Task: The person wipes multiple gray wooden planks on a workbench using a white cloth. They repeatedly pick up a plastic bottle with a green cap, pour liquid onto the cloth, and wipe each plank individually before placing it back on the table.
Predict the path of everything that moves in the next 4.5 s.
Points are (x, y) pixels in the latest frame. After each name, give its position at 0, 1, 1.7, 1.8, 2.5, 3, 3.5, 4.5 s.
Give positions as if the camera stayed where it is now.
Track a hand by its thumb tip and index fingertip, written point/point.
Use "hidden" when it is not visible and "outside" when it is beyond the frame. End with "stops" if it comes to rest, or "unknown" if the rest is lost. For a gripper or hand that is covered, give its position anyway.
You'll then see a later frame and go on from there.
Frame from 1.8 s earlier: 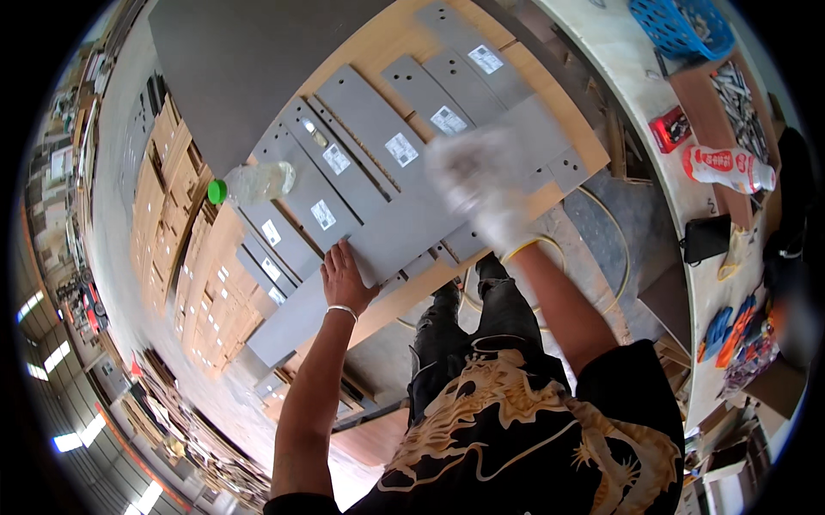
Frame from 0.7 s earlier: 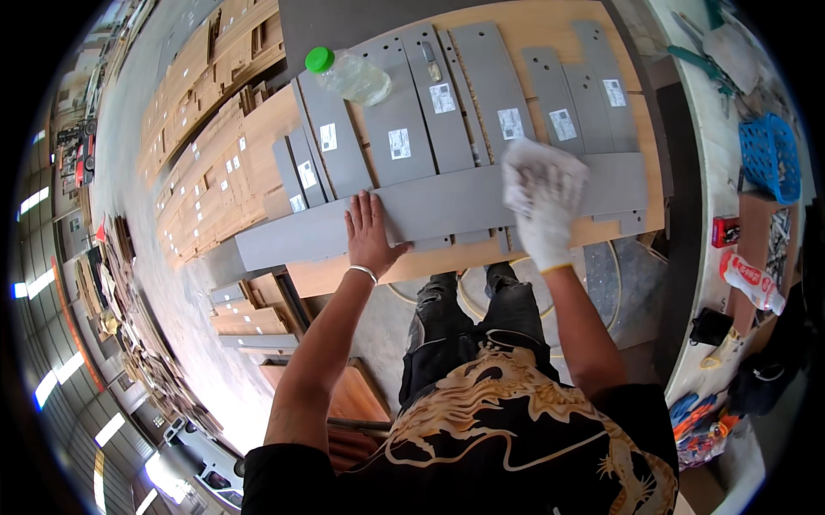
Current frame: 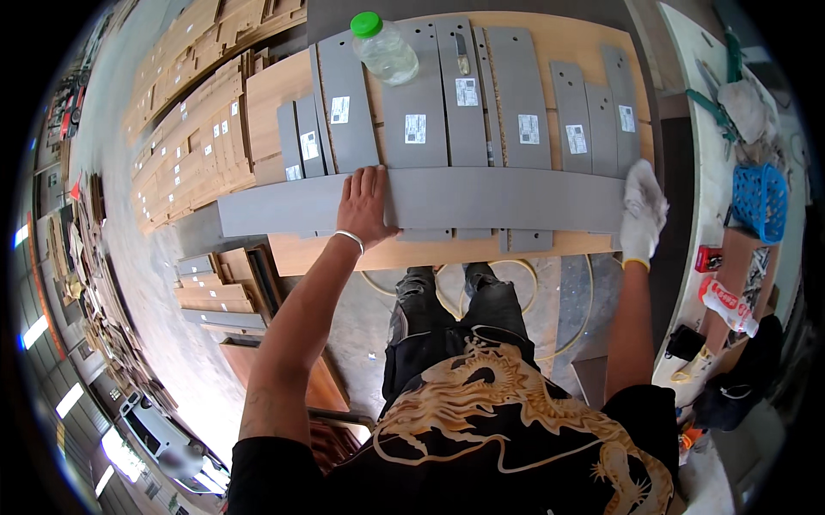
white cloth: (647, 193) (507, 279) (435, 265) (396, 276) (252, 312) (274, 311) (259, 306) (265, 300)
long gray plank: (432, 198) (404, 225) (225, 468) (191, 477) (175, 447) (195, 370) (196, 320) (193, 320)
left hand: (390, 233)/(371, 171) (430, 232)/(439, 163) (337, 366)/(257, 326) (279, 394)/(205, 361) (188, 425)/(168, 398) (224, 341)/(230, 329) (215, 302)/(229, 297) (235, 310)/(230, 303)
right hand: (622, 196)/(635, 188) (512, 303)/(513, 297) (443, 269)/(436, 265) (409, 278)/(404, 272) (241, 306)/(238, 300) (267, 303)/(269, 304) (250, 295)/(255, 292) (262, 299)/(267, 298)

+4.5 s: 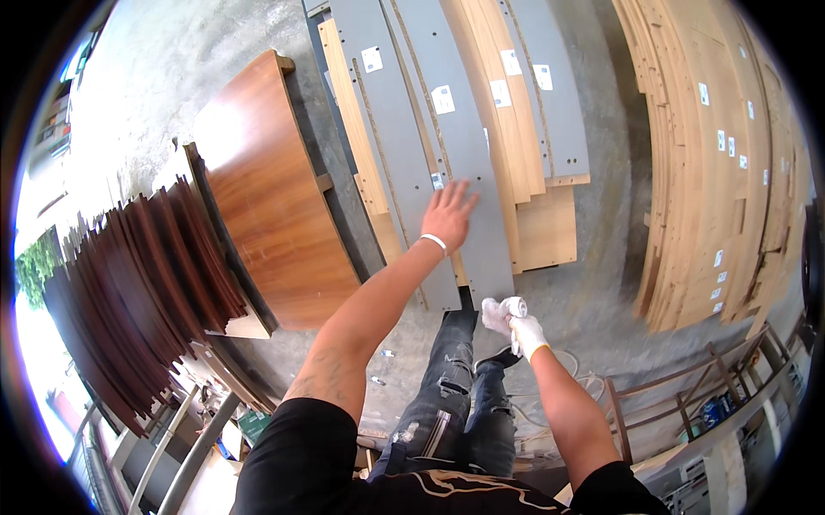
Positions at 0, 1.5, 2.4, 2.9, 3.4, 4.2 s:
white cloth: (501, 314) (453, 445) (437, 475) (479, 479) (494, 489) (480, 470)
long gray plank: (454, 129) (509, 294) stops
short grooved gray plank: (627, 479) (627, 479) (624, 481) (614, 481) (602, 485) (574, 509)
left hand: (463, 217)/(473, 194) (481, 426)/(487, 416) (580, 466)/(596, 461) (568, 464)/(588, 457) (550, 467)/(570, 461) (540, 485)/(568, 484)
right hand: (508, 317)/(508, 322) (443, 456)/(447, 450) (441, 478)/(445, 471) (478, 483)/(478, 476) (495, 491)/(496, 486) (478, 472)/(481, 470)

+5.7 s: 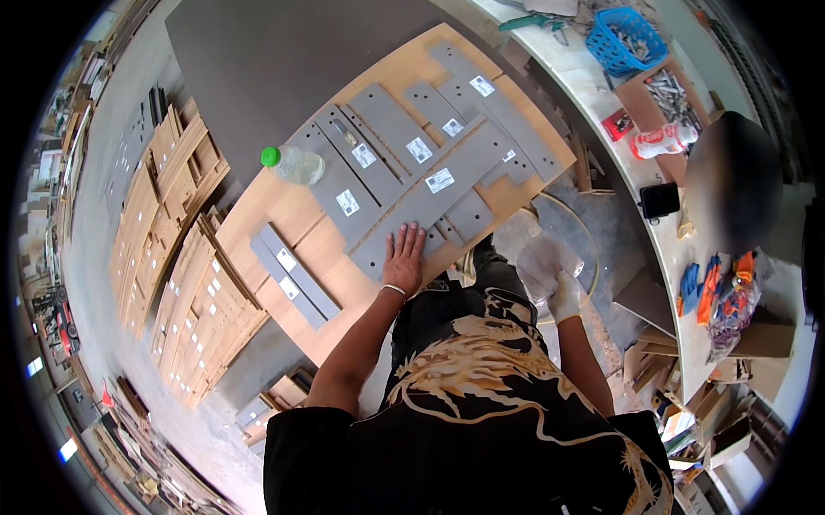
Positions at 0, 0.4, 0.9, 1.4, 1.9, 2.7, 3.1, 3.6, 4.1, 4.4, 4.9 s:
white cloth: (544, 261) (534, 227) (534, 217) (470, 195) (443, 197) (451, 226) (499, 159) (511, 142) (501, 129) (510, 130) (490, 122)
clear plastic bottle with green cap: (297, 165) (297, 165) (312, 154) (414, 168) (380, 187) (333, 160) stops
left hand: (418, 259)/(421, 229) (332, 215)/(297, 207) (328, 162)/(306, 151) (403, 179)/(415, 166) (367, 199)/(367, 185) (390, 203)/(383, 186) (413, 185)/(412, 164) (418, 194)/(418, 168) (419, 198)/(423, 171) (418, 198)/(422, 172) (418, 194)/(417, 174)
right hand: (558, 267)/(555, 258) (553, 239)/(548, 226) (541, 237)/(540, 222) (492, 198)/(483, 185) (468, 193)/(446, 184) (440, 245)/(439, 230) (474, 180)/(488, 159) (492, 158)/(508, 138) (485, 149)/(498, 130) (493, 147)/(507, 129) (448, 155)/(447, 141)

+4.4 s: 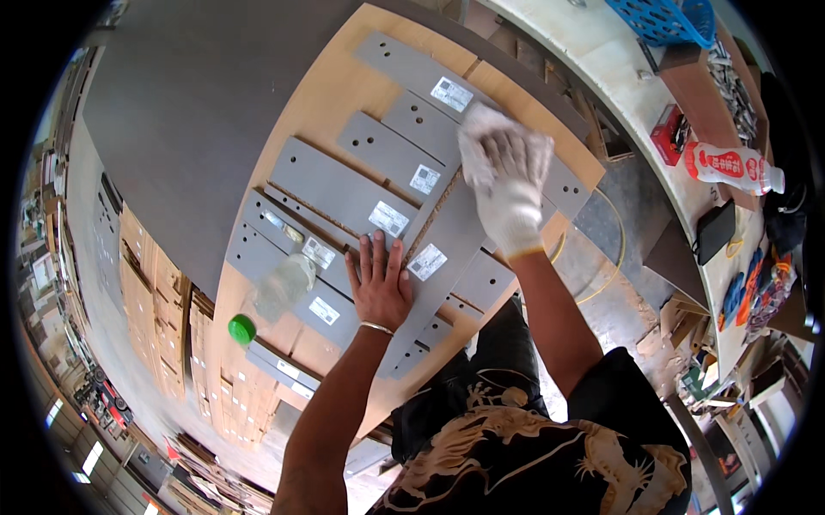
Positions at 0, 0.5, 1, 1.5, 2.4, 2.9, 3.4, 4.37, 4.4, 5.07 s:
white cloth: (504, 147) (473, 141) (472, 133) (441, 167) (482, 238) (469, 262) (446, 279) (429, 341) (418, 352) (422, 348)
short grooved gray plank: (433, 263) (434, 263) (433, 265) (432, 265) (427, 268) (414, 279) (406, 299) (416, 290) stops
left hand: (403, 272)/(397, 240) (401, 270)/(392, 242) (398, 267)/(388, 235) (398, 269)/(388, 238) (406, 272)/(399, 239) (402, 267)/(390, 235) (410, 257)/(399, 227) (415, 253)/(405, 226) (413, 256)/(403, 228) (410, 262)/(403, 235)
right hand: (486, 180)/(500, 143) (425, 210)/(418, 187) (440, 169)/(445, 148) (430, 211)/(424, 183) (480, 260)/(475, 233) (480, 304)/(458, 288) (456, 317)/(427, 303) (435, 360)/(416, 355) (428, 366)/(410, 360) (431, 366)/(407, 360)

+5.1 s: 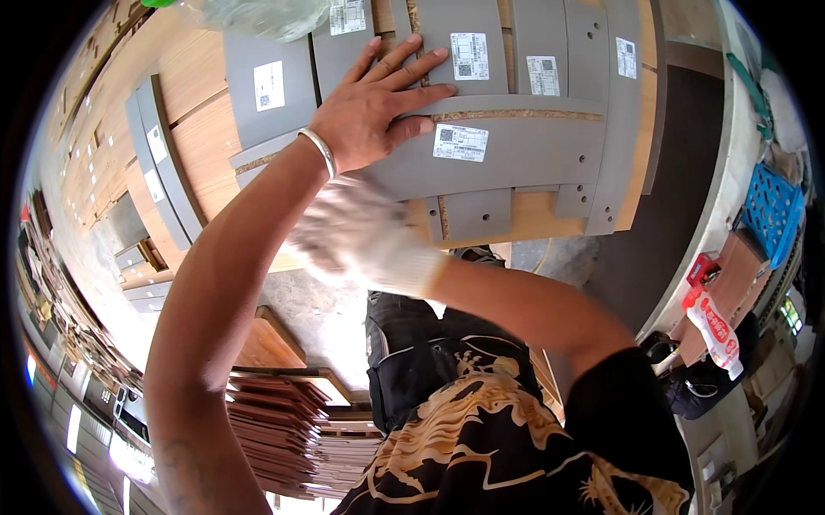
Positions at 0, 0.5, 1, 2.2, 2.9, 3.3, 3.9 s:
white cloth: (338, 225) (398, 201) (524, 179) (523, 187) (573, 162) (576, 163) (564, 166)
right hand: (332, 255)/(309, 227) (414, 239)/(400, 204) (530, 196)/(524, 163) (502, 198)/(518, 177) (539, 182)/(547, 175) (558, 180)/(571, 170) (551, 185)/(564, 173)

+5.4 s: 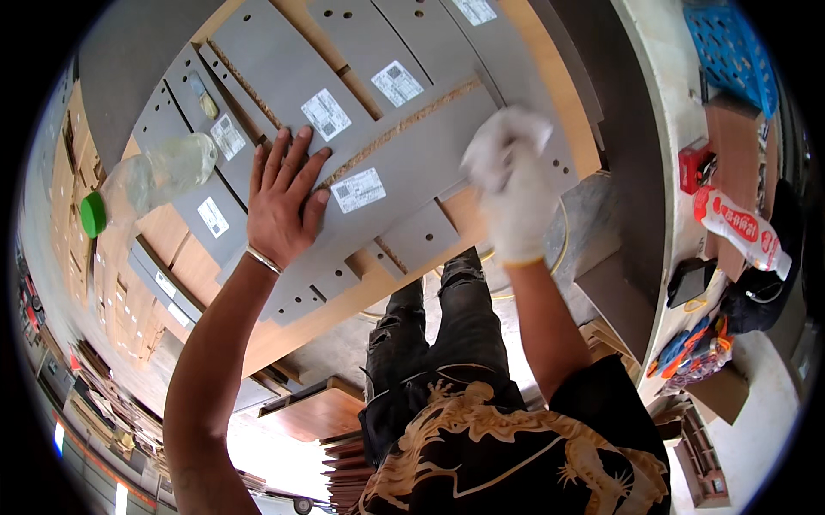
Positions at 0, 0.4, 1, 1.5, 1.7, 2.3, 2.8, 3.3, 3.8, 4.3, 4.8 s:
white cloth: (507, 144) (513, 139) (506, 140) (547, 88) (518, 53) (344, 239) (345, 234) (330, 250) (320, 258) (298, 272) (287, 283)
short grooved gray plank: (355, 206) (352, 206) (353, 206) (352, 207) (347, 207) (345, 210) (376, 162) (373, 155) (384, 143) (392, 142) (385, 152)
left hand: (318, 187)/(321, 149) (317, 188)/(320, 149) (315, 187)/(316, 148) (315, 190)/(315, 150) (332, 196)/(320, 148) (428, 160)/(406, 112) (459, 88)/(430, 67) (464, 79)/(431, 62) (474, 81)/(437, 59) (477, 94)/(439, 62) (472, 98)/(436, 65)
right hand: (488, 165)/(498, 155) (504, 158)/(506, 161) (512, 158)/(506, 153) (568, 96)/(573, 72) (546, 71)/(545, 35) (396, 240)/(347, 253) (371, 240)/(358, 243) (352, 275)/(346, 269) (339, 276)/(333, 272) (324, 291)/(315, 288) (314, 294)/(304, 292)

